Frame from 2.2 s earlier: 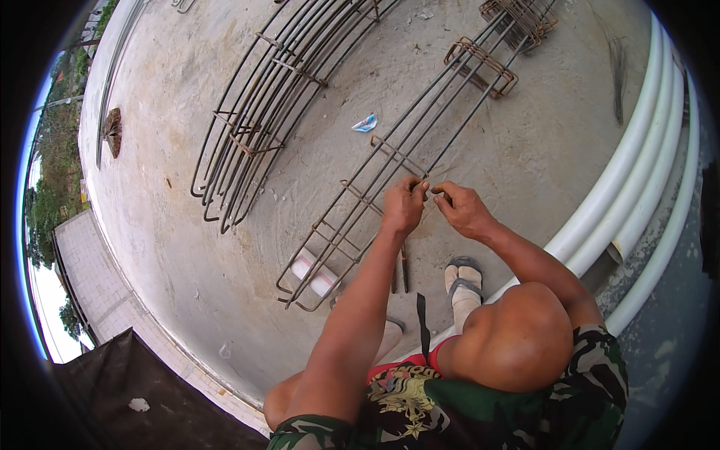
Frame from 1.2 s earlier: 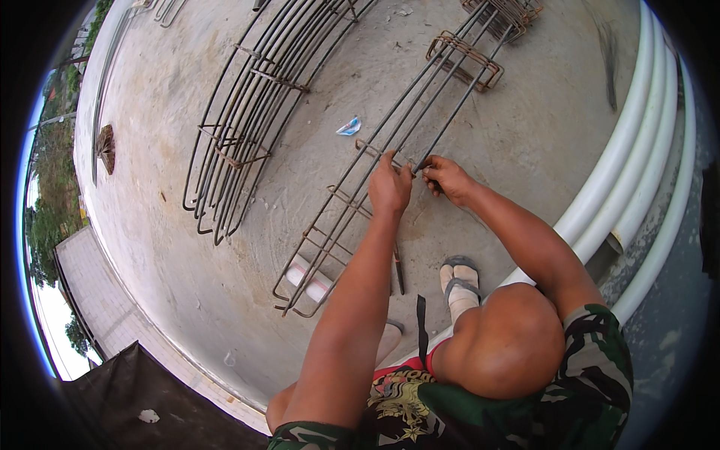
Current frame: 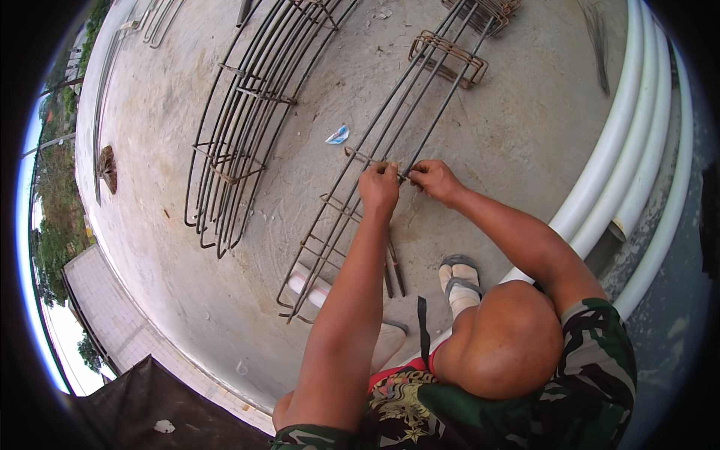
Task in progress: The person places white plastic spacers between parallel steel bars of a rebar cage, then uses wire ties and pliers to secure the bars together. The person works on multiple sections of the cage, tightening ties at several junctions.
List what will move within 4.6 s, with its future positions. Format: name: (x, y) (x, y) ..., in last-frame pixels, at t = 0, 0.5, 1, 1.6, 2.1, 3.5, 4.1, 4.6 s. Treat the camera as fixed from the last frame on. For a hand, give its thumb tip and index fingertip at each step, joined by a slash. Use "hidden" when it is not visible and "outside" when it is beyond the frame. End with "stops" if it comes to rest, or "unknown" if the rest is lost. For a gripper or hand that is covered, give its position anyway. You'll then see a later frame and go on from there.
thin tie wire: (405, 178) (406, 179) (405, 184) (398, 184) (396, 180) (399, 183) (386, 182) (393, 196)
left hand: (392, 163)/(390, 169) (407, 183)/(403, 176) (409, 186)/(400, 187) (405, 188)/(398, 188) (393, 184)/(396, 186) (406, 167)/(407, 172) (406, 171)/(406, 176) (410, 171)/(410, 177)
right hand: (409, 174)/(409, 180) (408, 179)/(411, 180) (410, 178)/(413, 179) (410, 181)/(419, 180) (411, 181)/(418, 180) (411, 184)/(415, 181) (409, 182)/(413, 179) (421, 196)/(427, 201)

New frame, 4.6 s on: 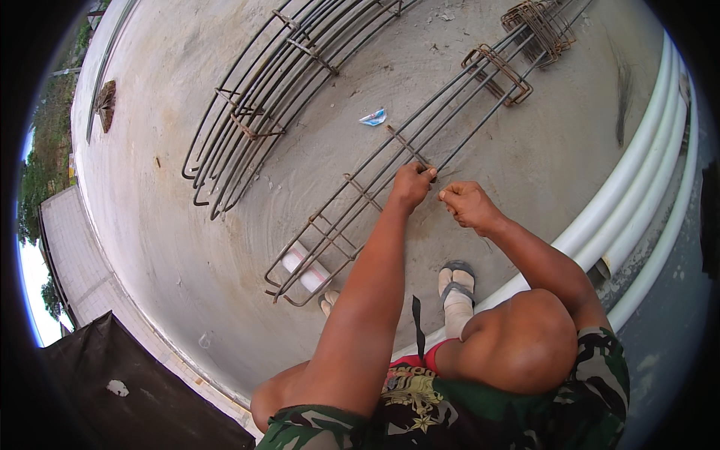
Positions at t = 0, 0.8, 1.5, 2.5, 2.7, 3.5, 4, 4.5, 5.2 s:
long steel pliers with orange bands: (404, 258) (406, 258) (483, 184) (472, 207) (466, 214) (471, 211) (461, 220) (474, 203) (468, 220)
thin tie wire: (438, 188) (407, 202) (407, 202) (407, 180) (410, 177) (423, 177) (424, 176) (411, 175) hidden
left hand: (436, 169)/(432, 176) (280, 164)/(284, 159) (379, 143)/(367, 130) (404, 130)/(403, 126) (405, 130)/(407, 127) (405, 132)/(405, 126) (405, 133)/(405, 127) (407, 132)/(407, 126) (436, 198)/(450, 167)
right hand: (444, 196)/(448, 202) (406, 258)/(421, 257) (515, 199)/(504, 171) (483, 223)/(491, 219) (473, 234)/(486, 235) (479, 226)/(490, 210) (462, 242)/(473, 238) (499, 222)/(502, 203) (478, 231)/(479, 242)

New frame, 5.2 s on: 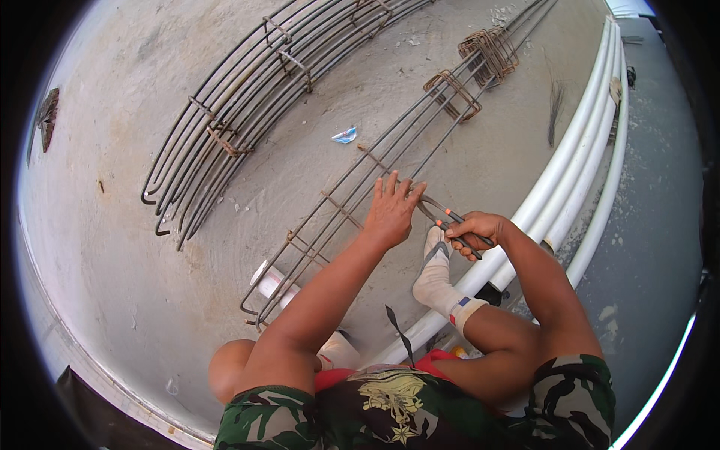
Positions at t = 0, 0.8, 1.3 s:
left hand: (404, 207)/(416, 179) (440, 214)/(445, 202) (421, 210)/(412, 192)
right hand: (448, 232)/(449, 241) (460, 241)/(463, 252) (467, 247)/(460, 251)

